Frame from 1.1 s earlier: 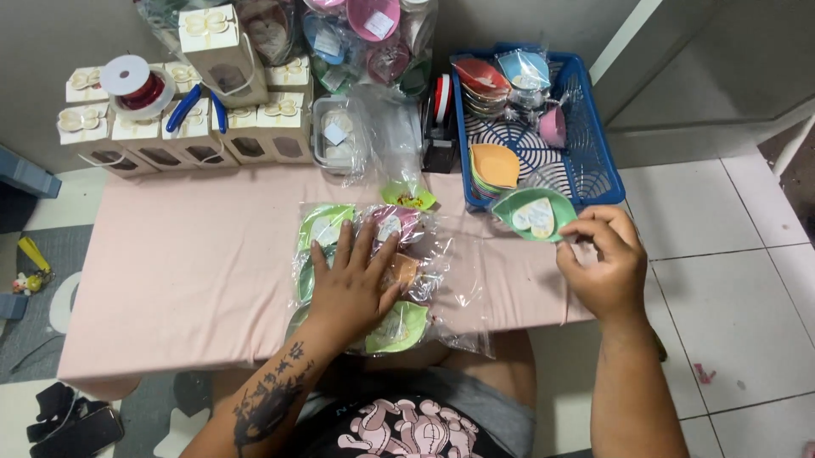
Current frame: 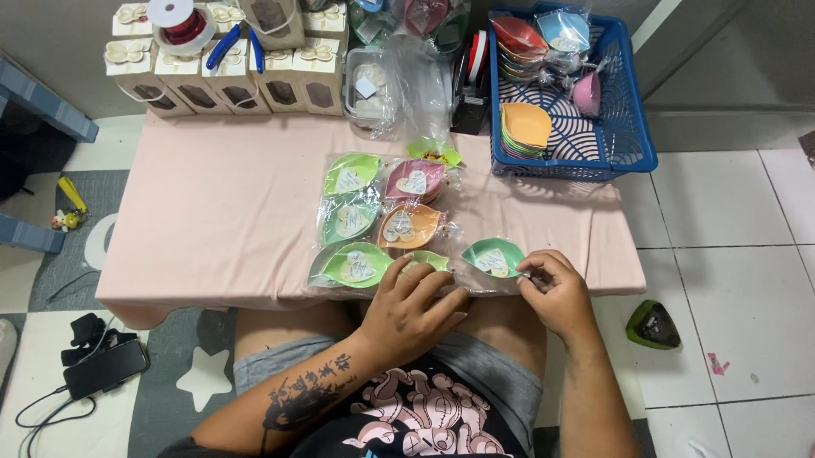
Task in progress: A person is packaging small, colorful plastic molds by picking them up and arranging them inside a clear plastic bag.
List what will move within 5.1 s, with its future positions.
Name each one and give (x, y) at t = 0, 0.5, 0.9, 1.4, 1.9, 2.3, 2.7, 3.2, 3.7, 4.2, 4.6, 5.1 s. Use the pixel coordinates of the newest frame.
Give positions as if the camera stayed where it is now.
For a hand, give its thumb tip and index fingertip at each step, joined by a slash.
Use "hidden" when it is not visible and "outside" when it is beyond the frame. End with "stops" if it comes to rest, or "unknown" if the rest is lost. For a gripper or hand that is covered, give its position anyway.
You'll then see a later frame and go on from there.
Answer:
wrapped green leaf-shaped mold: (494, 258) (513, 241) (479, 249) (478, 255) (460, 252) (452, 250) (432, 266) (426, 264) stops
left hand: (465, 306)/(464, 289) (444, 241)/(450, 227) (418, 273)/(422, 258) (479, 287)/(480, 283) (487, 277)/(485, 280) (483, 283)/(483, 268) (393, 256)/(400, 226) (394, 257)/(403, 222) (400, 289)/(410, 249) (406, 299)/(411, 247) (410, 302)/(413, 245) (417, 282)/(420, 243)
right hand: (524, 282)/(521, 271) (539, 265)/(539, 253) (511, 265)/(512, 248) (505, 269)/(509, 246) (489, 262)/(485, 238) (476, 256)/(466, 235) (465, 262)/(458, 241) (496, 238)/(462, 246) (463, 259)/(460, 243) (458, 251)/(450, 248) (454, 250)/(453, 249) (461, 247)/(457, 247)

